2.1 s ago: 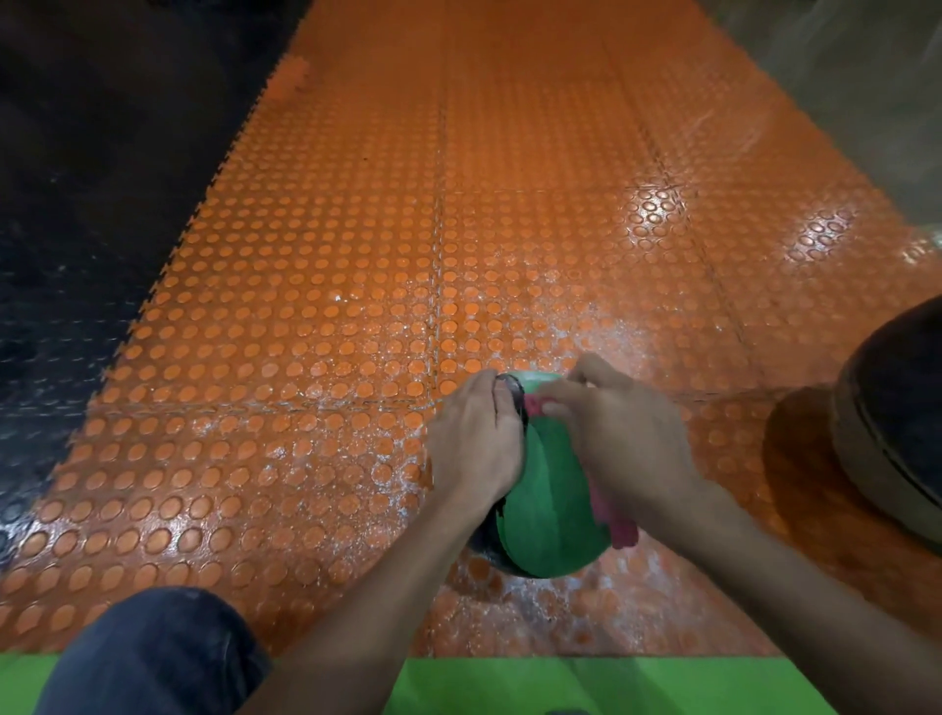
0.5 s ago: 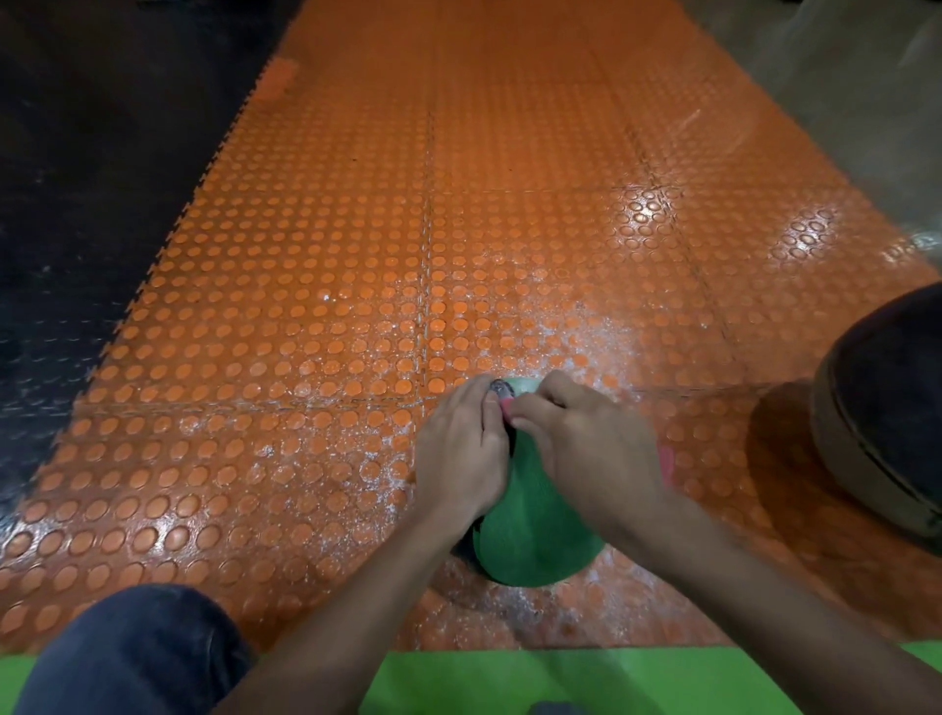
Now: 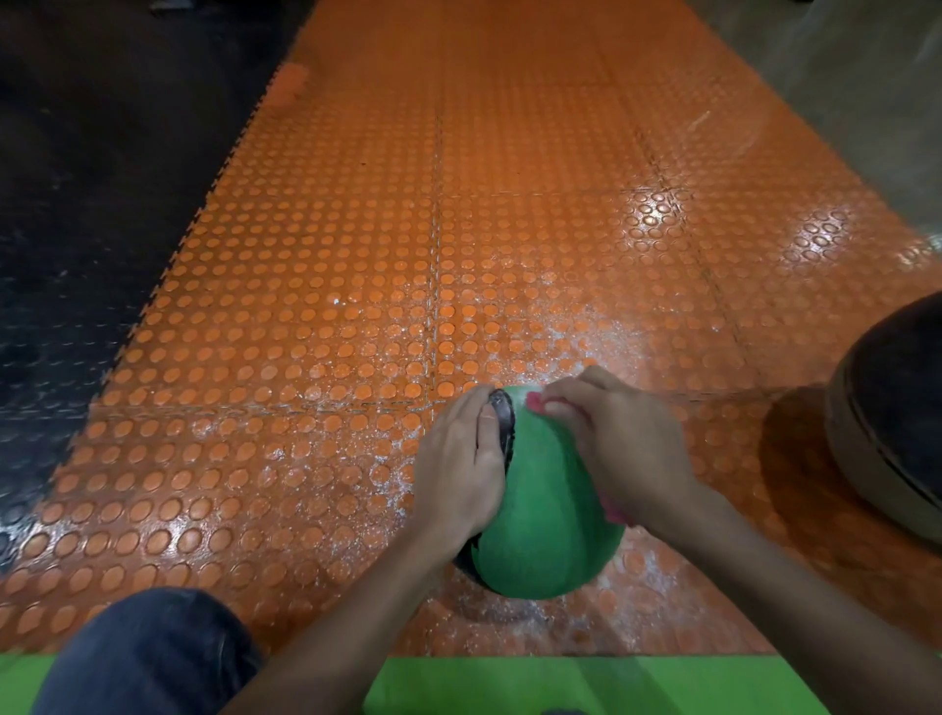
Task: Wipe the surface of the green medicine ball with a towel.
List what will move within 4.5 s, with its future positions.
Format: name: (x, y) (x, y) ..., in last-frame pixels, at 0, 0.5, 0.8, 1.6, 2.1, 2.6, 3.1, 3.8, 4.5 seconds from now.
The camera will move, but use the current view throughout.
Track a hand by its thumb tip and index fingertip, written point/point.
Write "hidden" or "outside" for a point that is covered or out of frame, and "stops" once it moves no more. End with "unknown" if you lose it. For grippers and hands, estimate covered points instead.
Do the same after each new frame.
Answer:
green and black medicine ball: (533, 492) (534, 495) (536, 489) (527, 492) (526, 494) (525, 489) (529, 485) (531, 467) (503, 391)
pink towel: (611, 504) (637, 494) (604, 504) (599, 529) (608, 533) (598, 516) (620, 495) (624, 539) (587, 437)
left hand: (489, 401)/(487, 373) (491, 403)/(491, 372) (504, 398)/(500, 369) (491, 394)/(496, 372) (502, 392)/(499, 371) (499, 387)/(504, 368) (497, 380)/(496, 361) (470, 376)/(503, 418) (443, 317)/(431, 305)
right hand: (543, 393)/(532, 392) (584, 384)/(572, 384) (534, 401)/(523, 398) (515, 417)/(505, 408) (542, 451)/(536, 436) (526, 441)/(507, 405) (555, 381)/(547, 379) (618, 413)/(603, 425) (586, 346)/(568, 344)

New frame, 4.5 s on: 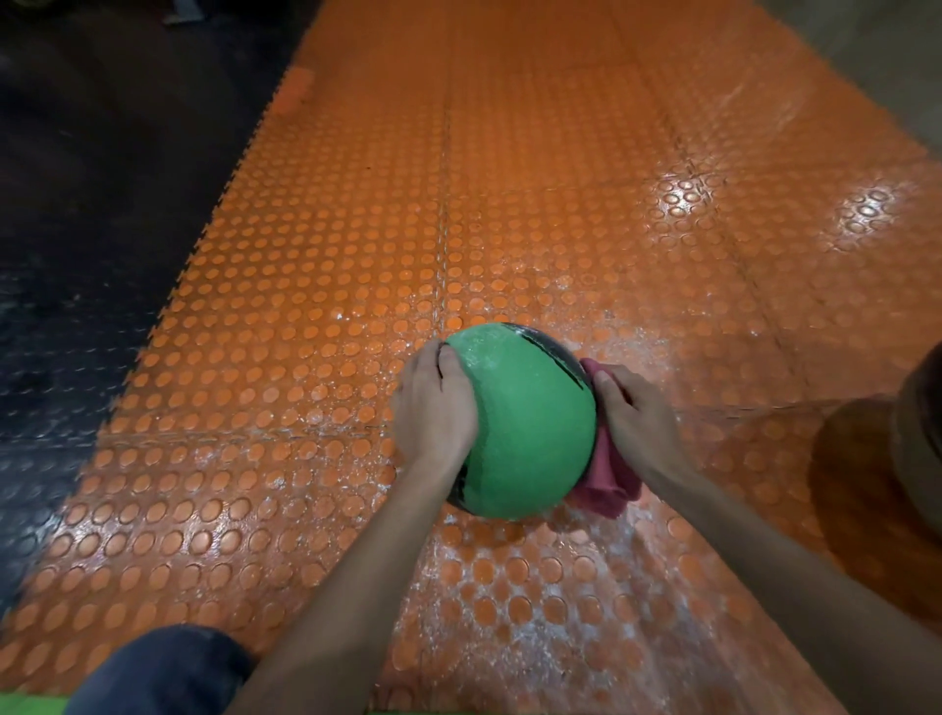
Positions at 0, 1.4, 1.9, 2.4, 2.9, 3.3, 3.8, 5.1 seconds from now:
green and black medicine ball: (509, 420) (532, 430) (524, 429) (518, 423) (518, 426) stops
pink towel: (605, 469) (610, 439) (598, 451) (582, 480) (583, 485) (600, 462) (607, 474) (593, 425)
left hand: (437, 342)/(428, 326) (511, 341)/(501, 319) (495, 337)/(488, 317) (482, 329)/(481, 313) (485, 333)/(483, 314) (487, 334)/(481, 311) (483, 335)/(480, 313) (484, 345)/(481, 319)
right hand: (601, 366)/(582, 363) (542, 310)/(531, 316) (532, 321)/(524, 320) (530, 356)/(519, 353) (527, 367)/(517, 357) (550, 331)/(541, 330) (583, 361)/(572, 350) (529, 308)/(524, 314)

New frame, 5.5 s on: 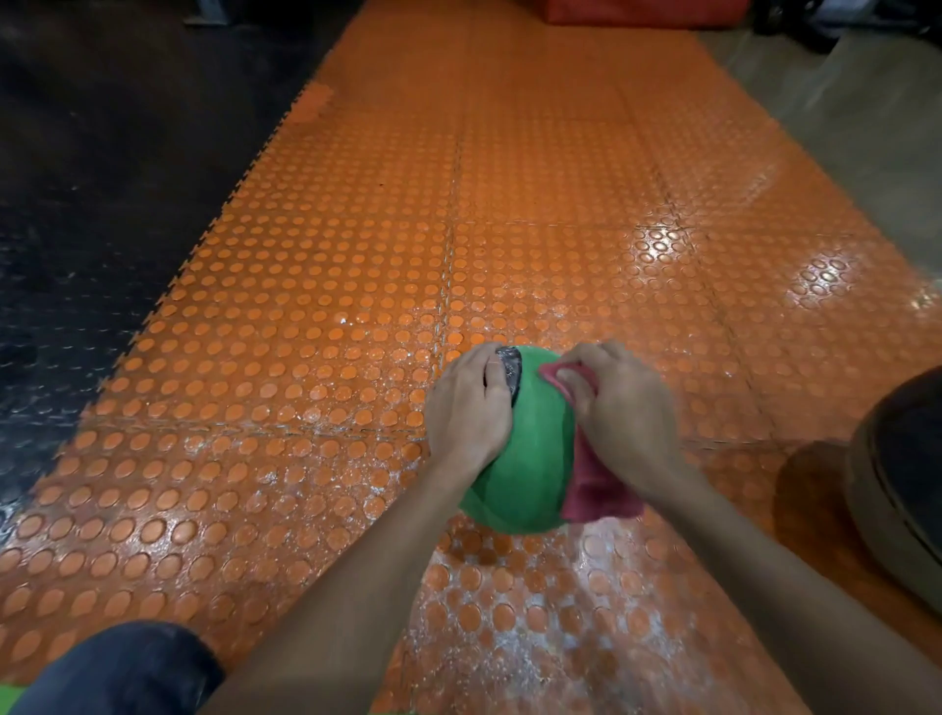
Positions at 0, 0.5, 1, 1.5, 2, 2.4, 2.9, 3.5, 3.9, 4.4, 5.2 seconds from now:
green and black medicine ball: (520, 439) (503, 429) (513, 404) (531, 398) (516, 407) (507, 418) (505, 477) (499, 481) (497, 480) (498, 478) (504, 475)
pink towel: (592, 479) (584, 472) (568, 485) (551, 452) (575, 474) (569, 484) (542, 477) (579, 539) (574, 568) (569, 537) (523, 499)
left hand: (492, 351)/(493, 331) (466, 341)/(462, 332) (479, 312)/(479, 340) (504, 307)/(503, 349) (497, 310)/(501, 336) (493, 327)/(485, 322) (473, 369)/(475, 360) (474, 380)/(472, 358) (469, 379)/(472, 359) (468, 379)/(471, 359) (470, 369)/(477, 356)
right hand: (554, 357)/(548, 358) (547, 368)/(542, 364) (527, 409)/(523, 406) (529, 460)/(527, 445) (556, 382)/(556, 383) (543, 385)/(533, 388) (515, 494)/(498, 472) (547, 412)/(536, 413) (525, 438)/(513, 442) (521, 408)/(510, 408) (494, 471)/(483, 458)

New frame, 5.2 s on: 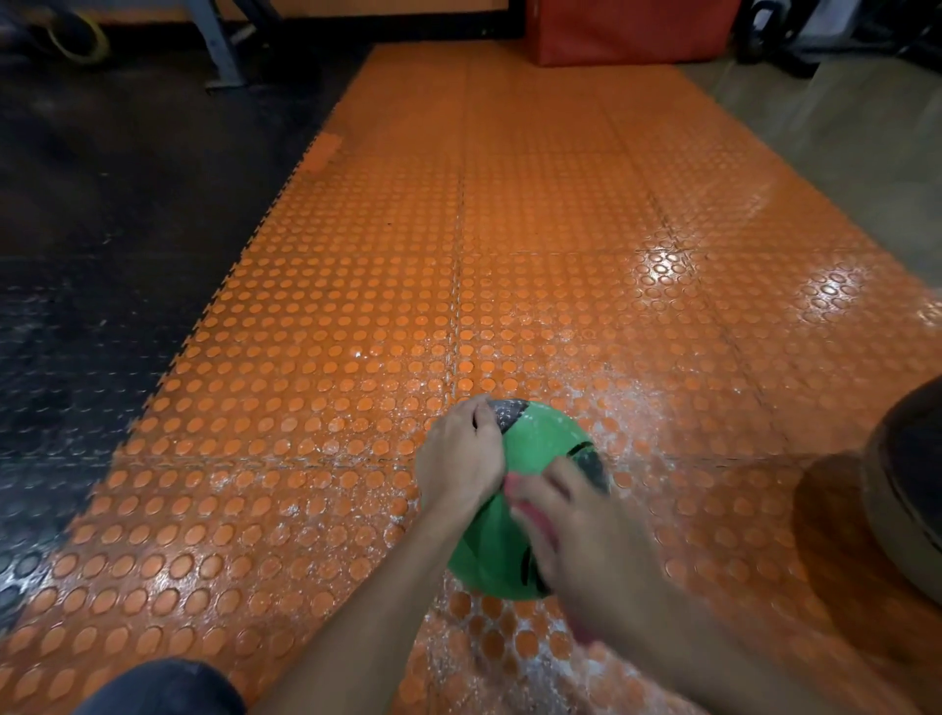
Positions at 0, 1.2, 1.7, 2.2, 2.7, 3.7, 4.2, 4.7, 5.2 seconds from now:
green and black medicine ball: (520, 498) (537, 440) (520, 450) (517, 458) (518, 459) (501, 433) (515, 436) (518, 442) (518, 447)
pink towel: (539, 520) (576, 385) (552, 386) (600, 434) (605, 447) (552, 363) (524, 347) (535, 357) (532, 369)
left hand: (482, 396)/(488, 384) (518, 351)/(516, 335) (476, 386)/(476, 360) (469, 405)/(470, 373) (513, 392)/(512, 361) (452, 361)/(443, 348) (484, 360)/(470, 342) (495, 375)/(484, 350) (494, 382)/(488, 353)
right hand: (510, 494)/(499, 482) (573, 377)/(558, 355) (552, 396)/(541, 366) (581, 395)/(568, 375) (594, 403)/(583, 380) (546, 352)/(533, 335) (513, 338)/(495, 328) (536, 352)/(518, 335) (533, 367)/(516, 343)

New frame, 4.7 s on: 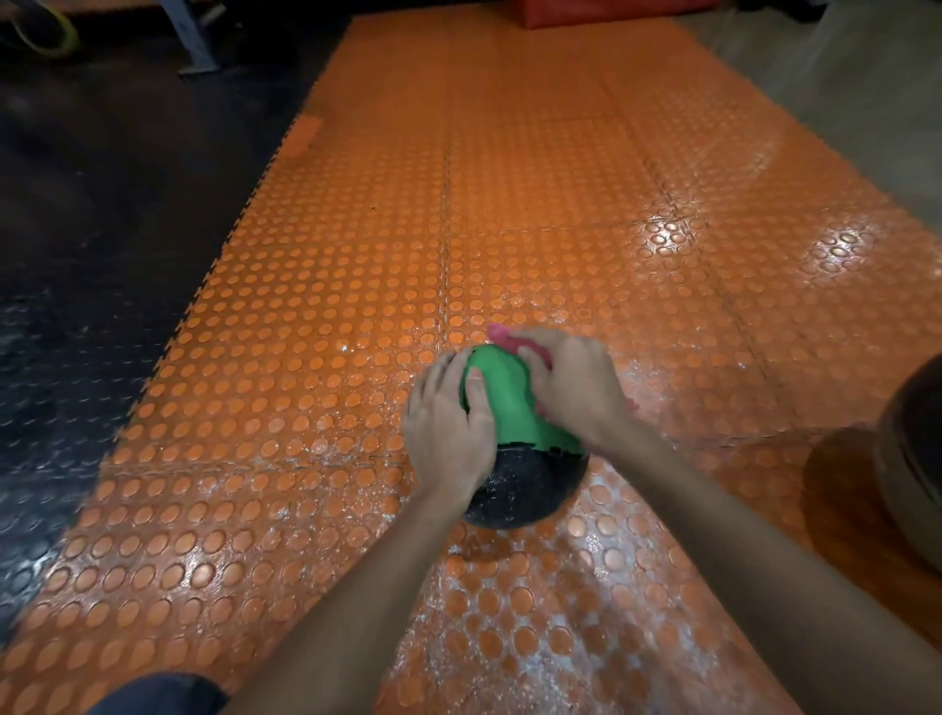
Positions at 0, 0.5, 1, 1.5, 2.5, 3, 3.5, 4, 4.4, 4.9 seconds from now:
green and black medicine ball: (505, 436) (505, 442) (496, 442) (500, 440) (506, 435) (504, 440) (505, 432) (510, 430) (522, 431) (528, 442)
pink towel: (520, 345) (515, 359) (579, 407) (585, 455) (606, 447) (604, 438) (558, 357) (551, 347) (644, 475) (574, 437)
left hand: (476, 367)/(466, 340) (475, 375)/(470, 344) (471, 378)/(467, 347) (473, 374)/(471, 343) (481, 368)/(473, 338) (471, 381)/(467, 348) (471, 362)/(465, 336) (490, 361)/(479, 333) (535, 358)/(531, 318) (500, 352)/(466, 343)
right hand: (520, 340)/(500, 323) (517, 357)/(498, 332) (572, 404)/(564, 362) (584, 401)/(581, 365) (582, 373)/(567, 364) (568, 365)/(551, 358) (550, 342)/(530, 321) (551, 341)/(533, 320) (635, 409)/(618, 390) (590, 472)/(573, 427)

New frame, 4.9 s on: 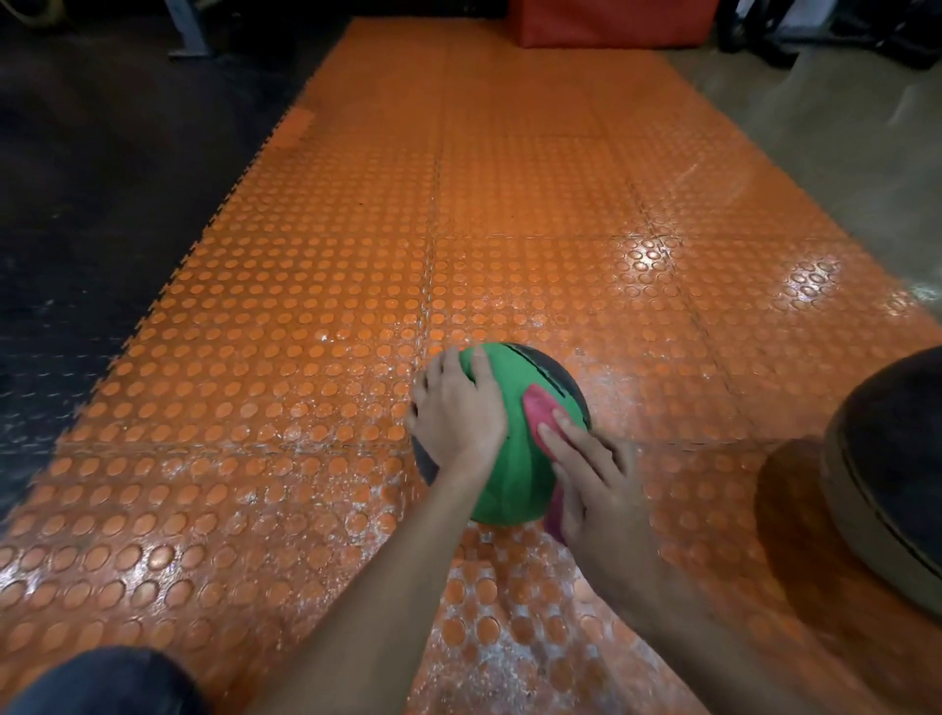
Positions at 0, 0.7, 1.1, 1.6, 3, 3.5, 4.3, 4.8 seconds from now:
green and black medicine ball: (502, 433) (508, 457) (509, 483) (504, 492) (467, 501) (470, 496) stops
pink towel: (546, 427) (535, 438) (544, 521) (592, 482) (589, 557) (583, 543) (563, 518) (574, 518)
left hand: (480, 344)/(447, 335) (481, 389)/(469, 359) (494, 380)/(506, 385) (481, 390)/(487, 369) (450, 393)/(434, 381) (449, 389)/(448, 390) (427, 390)/(428, 384) (437, 387)/(446, 390)
right hand: (560, 462)/(546, 417) (531, 380)/(504, 338) (533, 502)/(511, 450) (556, 401)/(540, 391) (568, 466)/(552, 454) (567, 454)/(556, 440) (544, 442)/(536, 426) (553, 427)/(541, 417)

